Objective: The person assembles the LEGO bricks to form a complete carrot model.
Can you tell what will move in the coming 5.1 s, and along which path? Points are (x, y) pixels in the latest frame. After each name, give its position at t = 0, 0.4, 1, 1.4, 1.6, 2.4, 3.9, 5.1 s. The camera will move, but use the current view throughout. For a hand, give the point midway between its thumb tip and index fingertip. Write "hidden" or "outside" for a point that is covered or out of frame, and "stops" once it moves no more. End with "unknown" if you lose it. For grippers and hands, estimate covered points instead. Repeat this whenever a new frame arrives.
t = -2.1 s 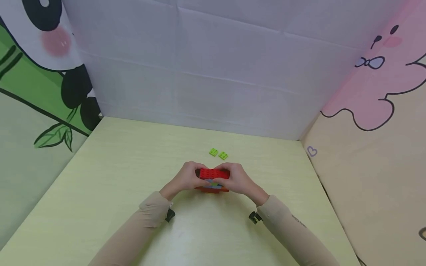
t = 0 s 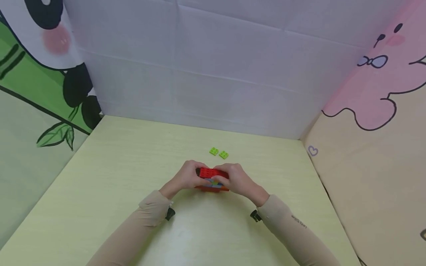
lime green LEGO plate: (224, 154) (224, 154) (224, 154) (224, 154) (224, 154) (224, 155) (234, 160) (232, 173)
right hand: (206, 176) (206, 176) (206, 174) (217, 159) (223, 156) (218, 155) (227, 161) (222, 174)

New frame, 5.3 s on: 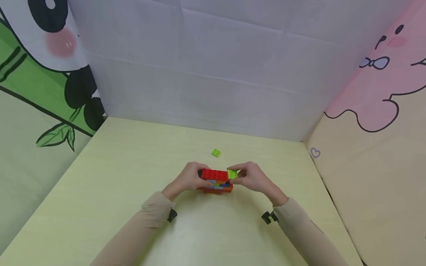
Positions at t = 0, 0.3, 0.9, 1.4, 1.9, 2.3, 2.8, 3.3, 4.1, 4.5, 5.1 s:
lime green LEGO plate: (216, 153) (216, 153) (216, 153) (216, 153) (216, 153) (216, 153) (216, 153) (216, 153) (216, 155) (212, 158) (204, 157)
left hand: (208, 179) (208, 179) (208, 178) (208, 178) (207, 179) (208, 178) (210, 178) (204, 161) (211, 156) (208, 158) (202, 158)

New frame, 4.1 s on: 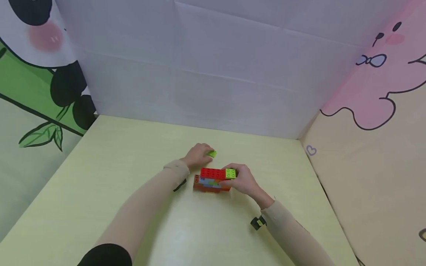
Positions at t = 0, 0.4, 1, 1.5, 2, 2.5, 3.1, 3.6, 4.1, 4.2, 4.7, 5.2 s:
lime green LEGO plate: (212, 154) (208, 156) (200, 157) (200, 165) (202, 171) stops
left hand: (207, 155) (204, 157) (198, 157) (198, 166) (200, 171) (200, 171) (200, 172) (200, 172) (201, 172) (201, 173) (199, 179) (195, 179)

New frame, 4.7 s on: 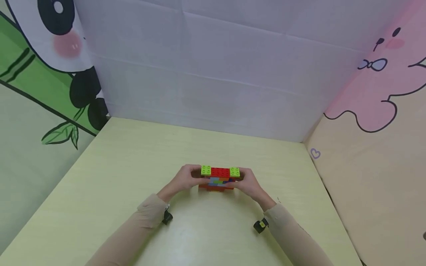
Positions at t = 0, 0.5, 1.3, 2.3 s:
multicolored LEGO carrot model: (218, 180) (217, 179) (216, 169) (213, 166)
small red LEGO brick: (220, 172) (218, 171) (218, 155) (214, 154)
lime green LEGO plate: (235, 172) (233, 171) (231, 154) (226, 155)
lime green LEGO plate: (206, 171) (204, 169) (206, 152) (202, 153)
left hand: (204, 177) (200, 178) (198, 166) (195, 163)
right hand: (220, 178) (221, 180) (223, 169) (221, 166)

